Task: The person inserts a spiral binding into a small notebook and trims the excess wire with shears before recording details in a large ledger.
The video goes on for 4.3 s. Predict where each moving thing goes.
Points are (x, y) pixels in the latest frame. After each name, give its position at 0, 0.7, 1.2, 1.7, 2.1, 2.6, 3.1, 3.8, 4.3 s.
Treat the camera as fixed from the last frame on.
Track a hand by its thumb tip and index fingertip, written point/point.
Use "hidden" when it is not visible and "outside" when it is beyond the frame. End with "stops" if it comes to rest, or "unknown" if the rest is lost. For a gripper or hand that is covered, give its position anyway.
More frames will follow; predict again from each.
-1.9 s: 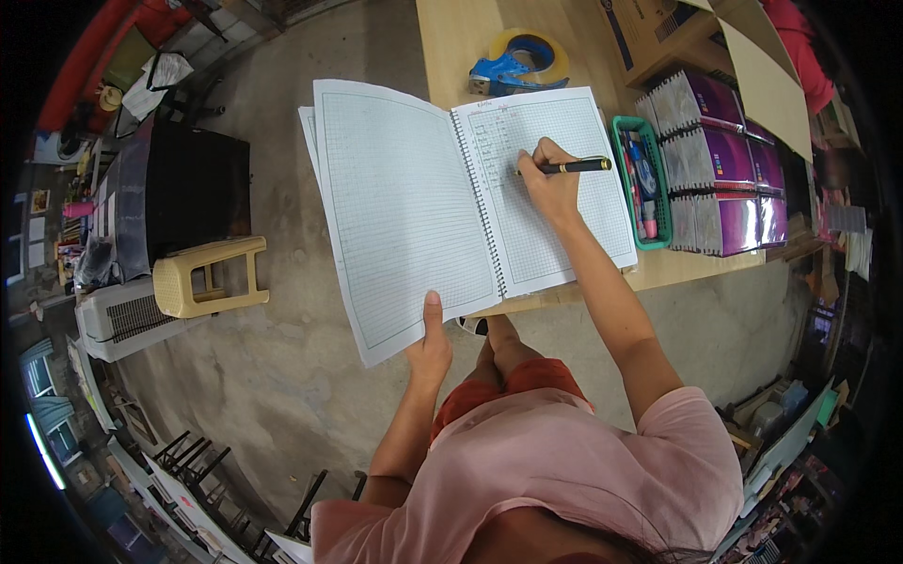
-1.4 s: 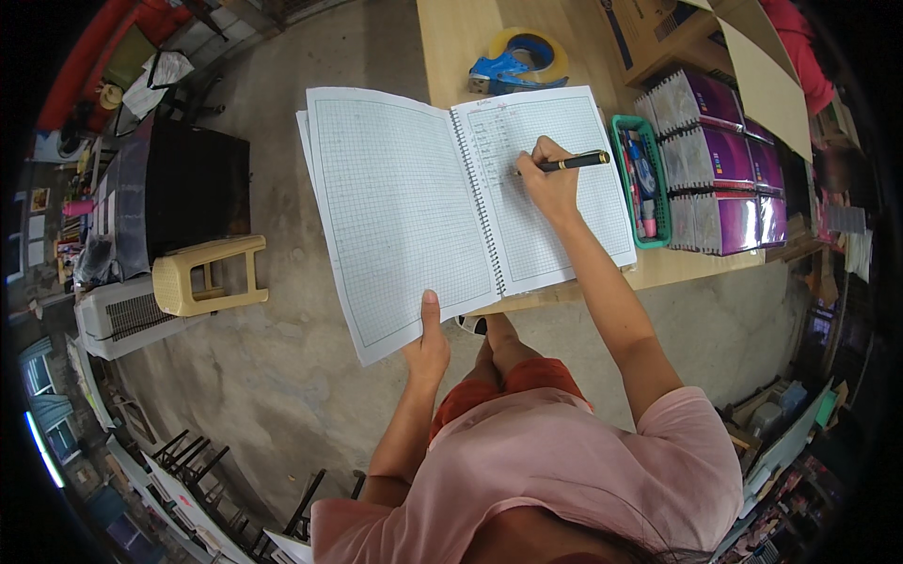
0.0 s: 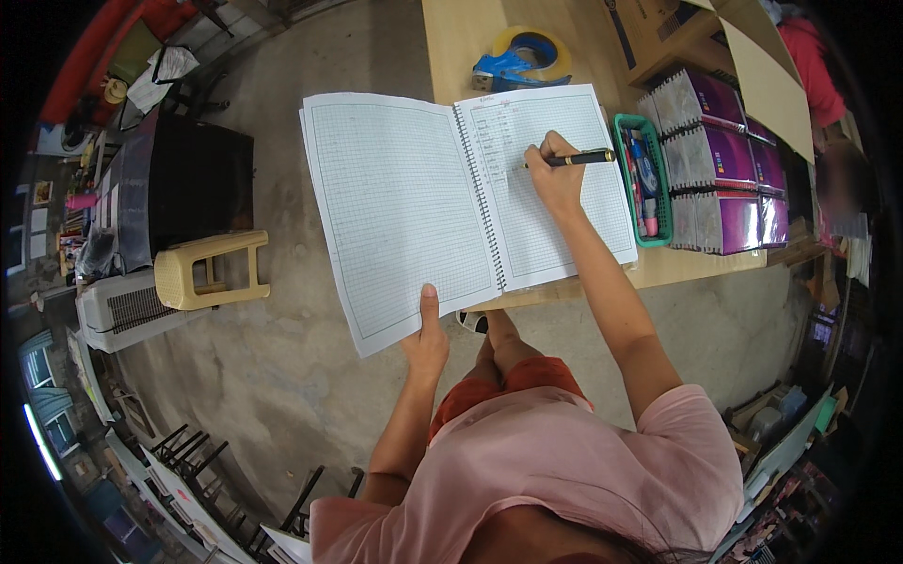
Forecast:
black and gold pen: (573, 159) (573, 163) (568, 161) (636, 229) (659, 329) (665, 359) (670, 281) (634, 184) (615, 152)
left hand: (424, 287)/(417, 272) (428, 288)/(419, 272) (427, 288)/(423, 273) (432, 284)/(427, 269) (468, 274)/(449, 257) (460, 265)/(451, 252) (461, 268)/(446, 258) (484, 276)/(470, 264) (466, 286)/(450, 270)
right hand: (532, 150)/(549, 167) (527, 150)/(546, 168) (524, 151)/(542, 168) (598, 201)/(600, 185) (626, 299)/(623, 276) (636, 342)/(621, 329) (670, 261)/(625, 263) (601, 149)/(599, 170) (597, 116)/(588, 127)

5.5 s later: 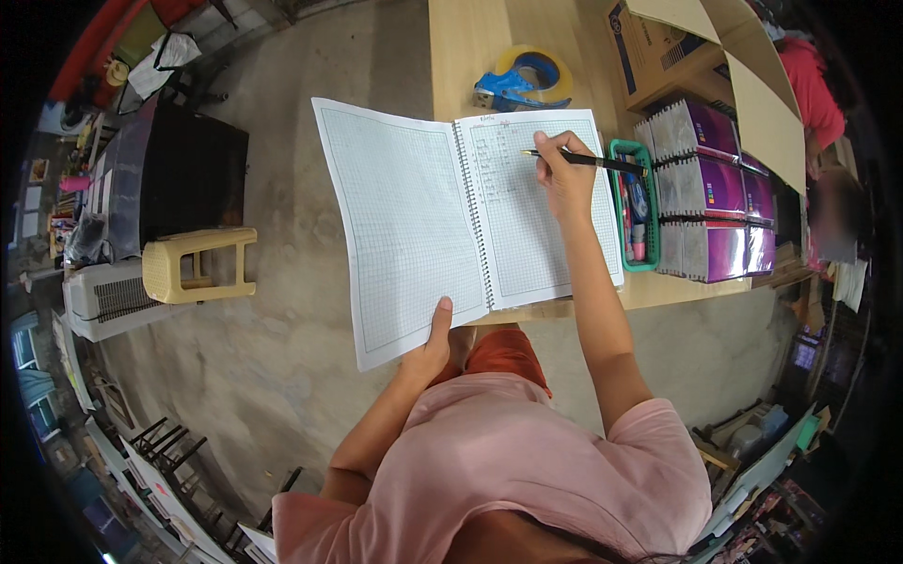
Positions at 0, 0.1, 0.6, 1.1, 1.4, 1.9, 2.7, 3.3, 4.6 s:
black and gold pen: (586, 159) (581, 159) (561, 160) (556, 158) (554, 158) (554, 158) (559, 161) stops
right hand: (534, 134)/(547, 151) (520, 144)/(540, 155) (518, 146)/(537, 166) (513, 146)/(532, 165) (514, 146)/(531, 165) (515, 148)/(531, 165) (520, 148)/(535, 167) (524, 147)/(539, 166) (527, 146)/(542, 165)

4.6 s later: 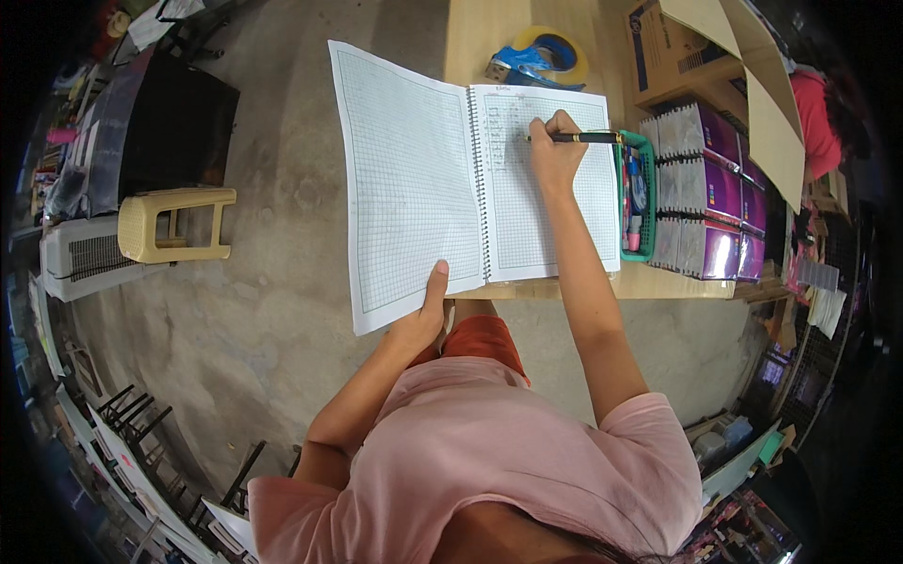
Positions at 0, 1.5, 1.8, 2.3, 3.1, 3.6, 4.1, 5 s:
large red spiral ledger: (480, 186) (517, 177) (547, 176) (504, 140) (671, 221) (671, 221) (671, 221) hidden
black and gold pen: (577, 137) (496, 216) hidden hidden hidden hidden hidden hidden
left hand: (444, 269)/(438, 247) (508, 261)/(490, 217) (555, 302)/(577, 250) (488, 173)/(431, 139) (801, 293)/(811, 308) (780, 284)/(781, 264) (715, 224)/(698, 220) (826, 111)/(824, 102)
right hand: (538, 122)/(551, 142) (529, 227)/(537, 211) (628, 273)/(627, 269) (701, 390)/(696, 390) (728, 343)/(731, 326) (699, 344)/(699, 349) (747, 234)/(747, 237) (707, 41)/(708, 48)

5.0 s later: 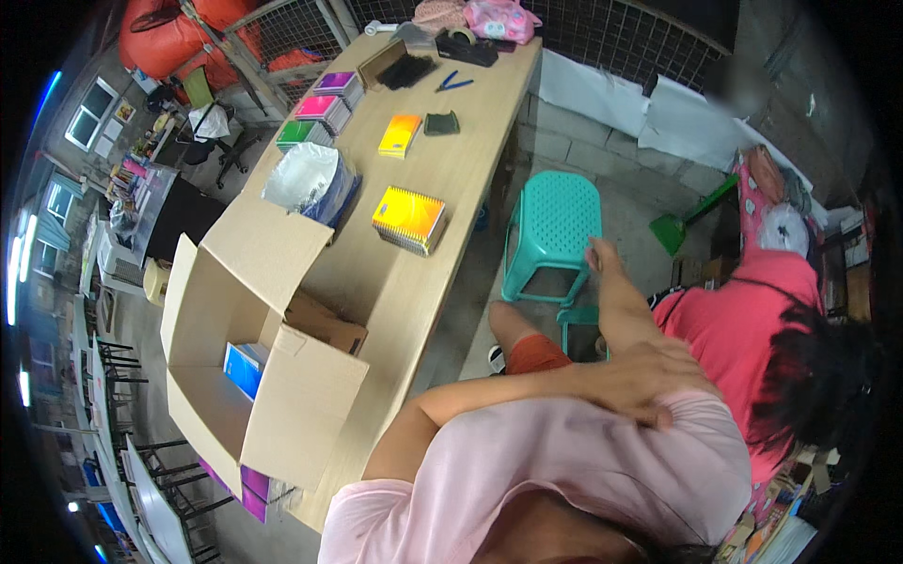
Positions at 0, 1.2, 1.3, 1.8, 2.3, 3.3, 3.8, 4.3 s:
small yellow notebook: (399, 134) (399, 134) (399, 134) (399, 134) (399, 134) (399, 134) (399, 134) (390, 165)
left hand: (668, 434)/(710, 392) (486, 164)/(459, 158) (485, 163)/(456, 159) (478, 121)/(451, 114) (641, 77)/(633, 49) (645, 99)/(651, 95) (423, 139)/(405, 148) (376, 174)/(367, 182)
right hand: (589, 237)/(587, 250) (486, 126)/(461, 120) (491, 126)/(465, 119) (487, 82)/(466, 71) (571, 41)/(564, 19) (534, 88)/(529, 82) (523, 117)/(521, 117) (420, 87)/(416, 84)

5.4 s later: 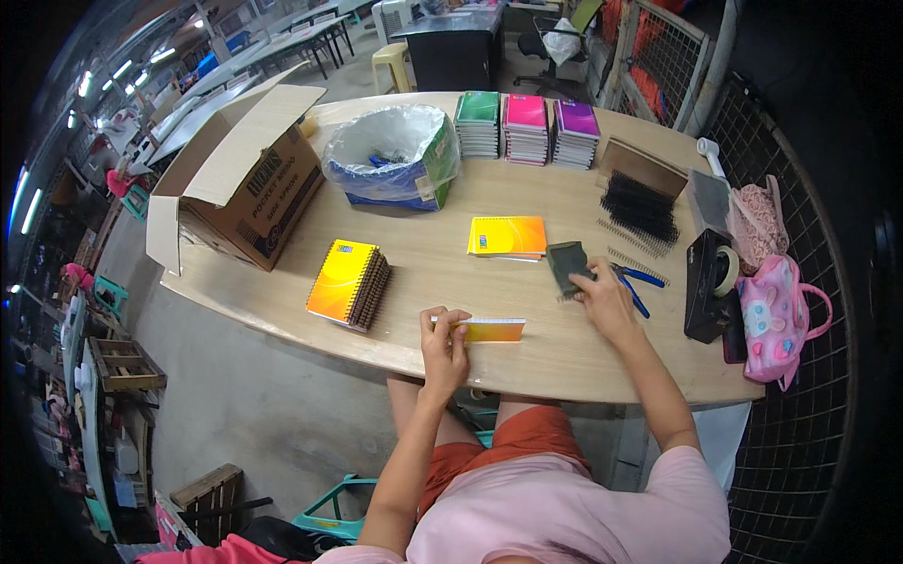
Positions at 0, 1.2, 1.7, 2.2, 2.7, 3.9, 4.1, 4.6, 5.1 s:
small yellow notebook: (484, 330) (501, 328) (500, 328) (501, 330) (501, 330) (499, 332) (501, 330) (520, 331) (511, 333)
black spiral binding coil: (571, 296) (558, 322) (557, 319) (573, 319) (560, 326) (556, 329) (574, 330) (581, 339) (576, 340)
dark green rubber pad: (569, 265) (567, 264) (567, 264) (567, 264) (567, 264) (567, 264) (563, 269) (560, 313) (548, 311)
left hand: (461, 326)/(465, 316) (483, 325)/(481, 315) (482, 324)/(483, 314) (484, 326)/(482, 315) (485, 327)/(483, 318) (487, 331)/(483, 321) (502, 333)/(483, 319) (515, 332)/(493, 316) (510, 332)/(488, 317)
right hand: (571, 304)/(568, 279) (552, 327)/(547, 319) (547, 328)/(542, 317) (553, 326)/(549, 319) (546, 330)/(545, 322) (542, 323)/(534, 296) (575, 297)/(561, 263) (578, 314)/(551, 309) (553, 310)/(536, 315)

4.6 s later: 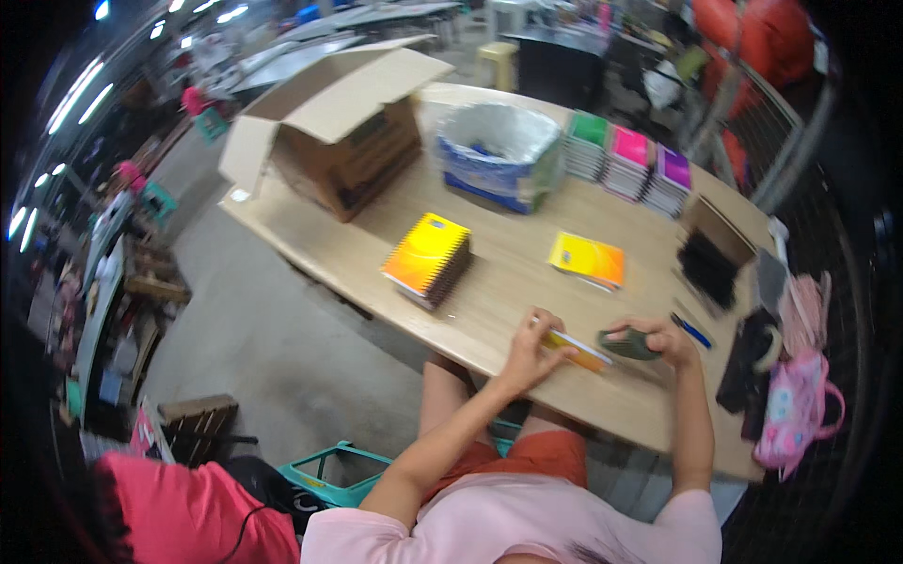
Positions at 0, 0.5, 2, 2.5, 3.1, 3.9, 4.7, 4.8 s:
small yellow notebook: (576, 351) (569, 350) (570, 356) (562, 349) (558, 361) (552, 374) (566, 351) (560, 368)
black spiral binding coil: (632, 374) (626, 374) (585, 355) (578, 336) (576, 346) (570, 357) (595, 350) (583, 359)
dark green rubber pad: (629, 343) (618, 338) (573, 325) (578, 319) stops
blue-handled wire shears: (690, 330) (690, 330) (690, 330) (690, 324) (639, 319) (615, 297) (622, 337) (603, 350)
left hand: (574, 350)/(559, 329) (569, 349)/(554, 329) (540, 332)/(531, 309) (534, 328)/(522, 300) (533, 338)/(516, 293) (529, 345)/(505, 297) (565, 399)/(576, 387) (552, 357)/(556, 336)
right hand: (641, 349)/(616, 337) (621, 338)/(602, 339) (573, 320)/(564, 311) (667, 330)/(684, 318) (630, 333)/(638, 308) (572, 333)/(564, 316) (571, 350)/(592, 322) (561, 366)/(581, 333)

